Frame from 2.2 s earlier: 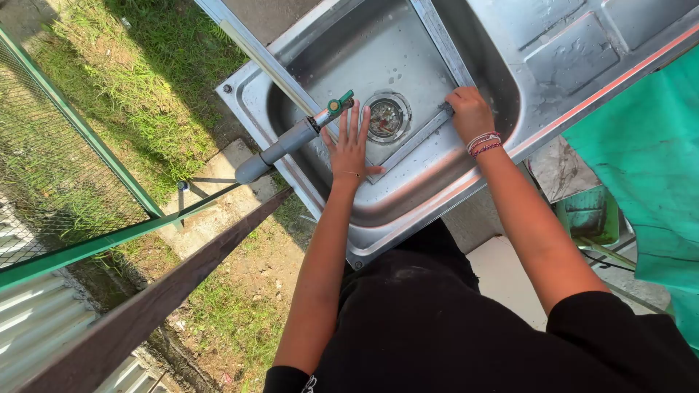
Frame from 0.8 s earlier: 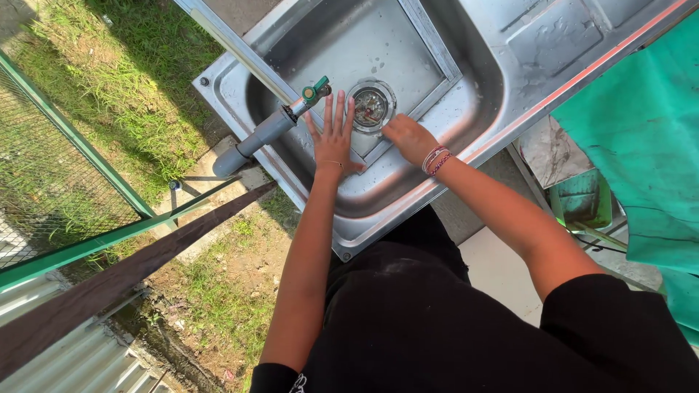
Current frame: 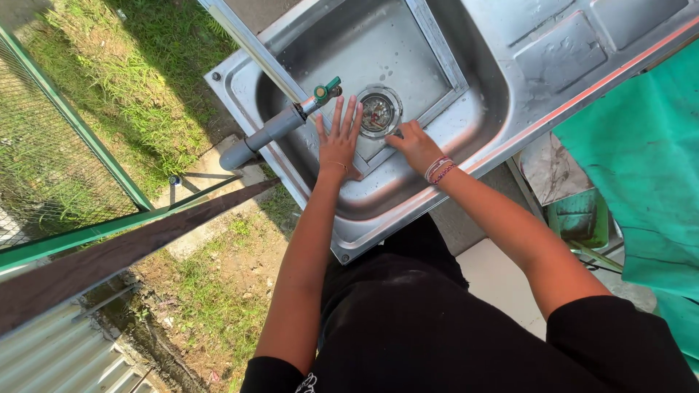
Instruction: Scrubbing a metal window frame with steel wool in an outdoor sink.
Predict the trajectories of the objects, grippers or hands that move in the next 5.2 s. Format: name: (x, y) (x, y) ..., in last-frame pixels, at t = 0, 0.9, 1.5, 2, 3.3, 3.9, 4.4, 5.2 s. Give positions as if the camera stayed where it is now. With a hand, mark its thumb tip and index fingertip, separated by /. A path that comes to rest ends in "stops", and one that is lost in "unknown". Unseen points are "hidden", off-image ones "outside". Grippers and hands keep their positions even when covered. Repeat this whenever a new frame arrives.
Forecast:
aluminium-framed glass window: (339, 57) (361, 91) (360, 88) (371, 80) (343, 25) (350, 27) (348, 20) (339, 9)
grey steel wool pad: (398, 133) (390, 146) (373, 149) (370, 141) (285, 45) outside outside outside
left hand: (357, 181)/(359, 104) (362, 180)/(348, 105) (364, 178)/(344, 109) (370, 172)/(340, 109) (311, 90)/(320, 103) (310, 93)/(316, 102) (309, 89)/(314, 96) (340, 74)/(329, 46)
right hand: (400, 145)/(386, 140) (393, 154)/(389, 153) (377, 158)/(371, 157) (375, 149)/(370, 149) (293, 47)/(283, 35) outside outside outside

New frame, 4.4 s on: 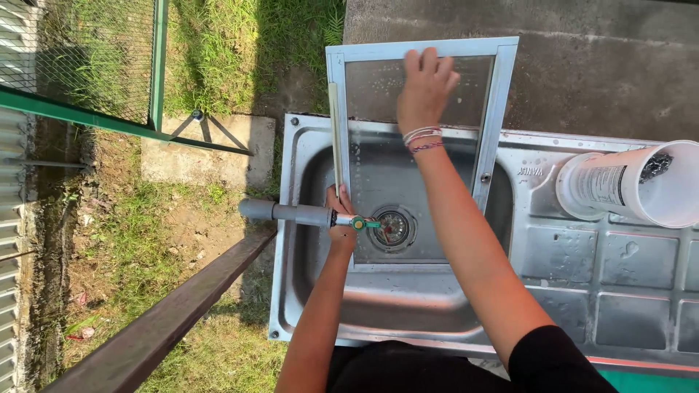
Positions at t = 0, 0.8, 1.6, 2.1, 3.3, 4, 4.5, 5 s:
aluminium-framed glass window: (415, 158) (415, 150) (419, 152) (419, 167) (420, 182) (420, 194) stops
grey steel wool pad: (428, 66) (501, 90) (480, 230) (496, 183) (499, 242) (473, 265) (469, 269) (447, 266)
left hand: (343, 185)/(343, 188) (377, 195)/(385, 172) (382, 200)/(389, 176) stops
right hand: (416, 74)/(411, 56) (485, 95)/(499, 74) (467, 233)/(471, 233) (482, 186)/(483, 184) (495, 245)/(497, 230) (471, 277)/(467, 268) (465, 277)/(467, 263) (443, 278)/(438, 265)

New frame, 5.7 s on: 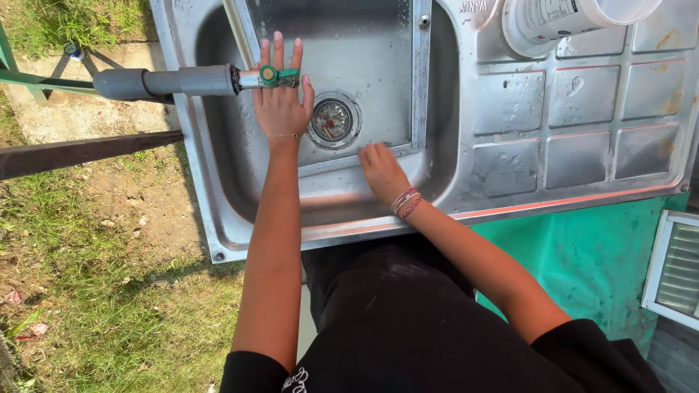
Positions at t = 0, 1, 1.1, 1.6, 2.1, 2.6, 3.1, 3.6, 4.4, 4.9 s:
aluminium-framed glass window: (336, 60) (333, 52) (318, 54) (325, 41) (321, 32) (321, 28) (319, 28) (318, 11) (337, 23) (362, 29)
grey steel wool pad: (371, 153) (397, 150) (380, 156) (420, 146) (417, 143) (410, 144) (419, 111) (426, 90) (432, 50) (455, 101)
left hand: (301, 76)/(298, 40) (299, 73)/(296, 36) (299, 72)/(296, 35) (299, 72)/(295, 35) (298, 70)/(293, 32) (302, 69)/(295, 30) (301, 67)/(293, 29) (302, 65)/(293, 26) (308, 66)/(301, 29) (315, 53)/(301, 16)
right hand: (370, 167)/(364, 154) (391, 153)/(394, 153) (376, 163)/(379, 157) (416, 154)/(420, 150) (413, 148)/(416, 147) (404, 153)/(407, 149) (416, 124)/(417, 116) (420, 100)/(418, 89) (406, 50)/(432, 14) (438, 81)/(451, 85)

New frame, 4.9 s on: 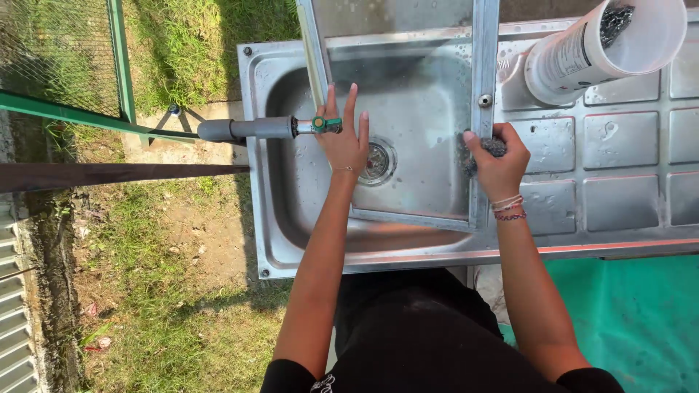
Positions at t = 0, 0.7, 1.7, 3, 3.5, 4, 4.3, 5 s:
aluminium-framed glass window: (402, 96) (412, 124) (411, 109) (403, 178) (372, 180) (377, 205) (377, 198) (381, 195)
grey steel wool pad: (483, 151) (459, 210) (598, 13) (447, 214) (414, 118) (429, 182) (430, 172) (410, 150)
left hand: (364, 115)/(355, 88) (457, 127)/(401, 46) (452, 120)/(406, 27) (433, 180)/(436, 141) (394, 270)/(362, 210) (297, 279)/(307, 244) (297, 269)/(305, 233) (302, 257)/(285, 239)
right hand: (466, 134)/(479, 138) (428, 206)/(461, 177) (580, 38)/(573, 29) (421, 221)/(455, 187) (382, 131)/(404, 109) (377, 175)/(401, 177) (381, 164)/(392, 165) (392, 151)/(438, 119)

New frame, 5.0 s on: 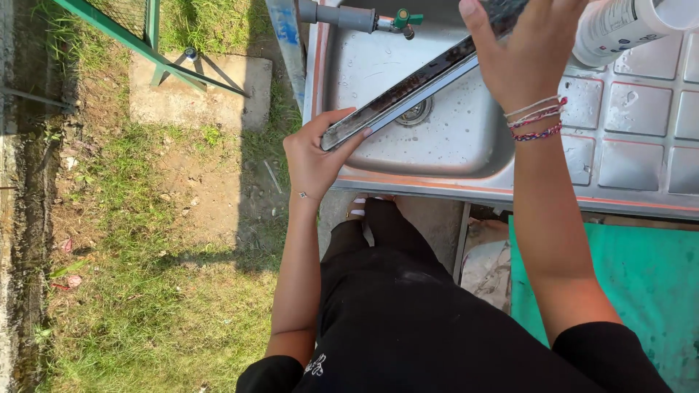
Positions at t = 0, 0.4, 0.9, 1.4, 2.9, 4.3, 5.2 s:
grey steel wool pad: (507, 13) (393, 90) (374, 107) (358, 114) (404, 84) (484, 22) (512, 17)
left hand: (365, 130)/(351, 109) (370, 130)/(353, 116) (368, 133)/(355, 109) (368, 126)/(356, 103) (373, 120)/(357, 97) stops
right hand: (486, 16)/outside (382, 90)/(387, 67) (376, 110)/(366, 99) (351, 120)/(347, 108) (394, 92)/(390, 84) (472, 34)/(471, 32) (509, 17)/(512, 7)

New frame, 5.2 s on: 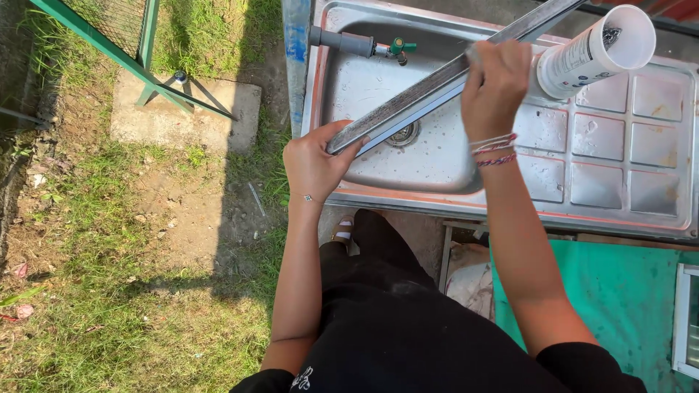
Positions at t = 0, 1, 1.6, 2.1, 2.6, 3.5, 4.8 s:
aluminium-framed glass window: (453, 76) (451, 80) (449, 80) (455, 72) (470, 67) (459, 69) (451, 79)
grey steel wool pad: (478, 57) (464, 76) (470, 58) (492, 39) (457, 68) (497, 41) (364, 119)
left hand: (364, 139)/(349, 122) (367, 142)/(353, 123) (365, 141)/(352, 123) (365, 143)/(351, 123) (366, 137)/(353, 123) (370, 137)/(360, 113) (355, 138)/(313, 100)
right hand: (476, 57)/(478, 49) (445, 101)/(454, 64) (461, 67)/(464, 51) (487, 50)/(489, 31) (445, 75)/(448, 63) (484, 58)/(487, 40) (361, 132)/(352, 112)

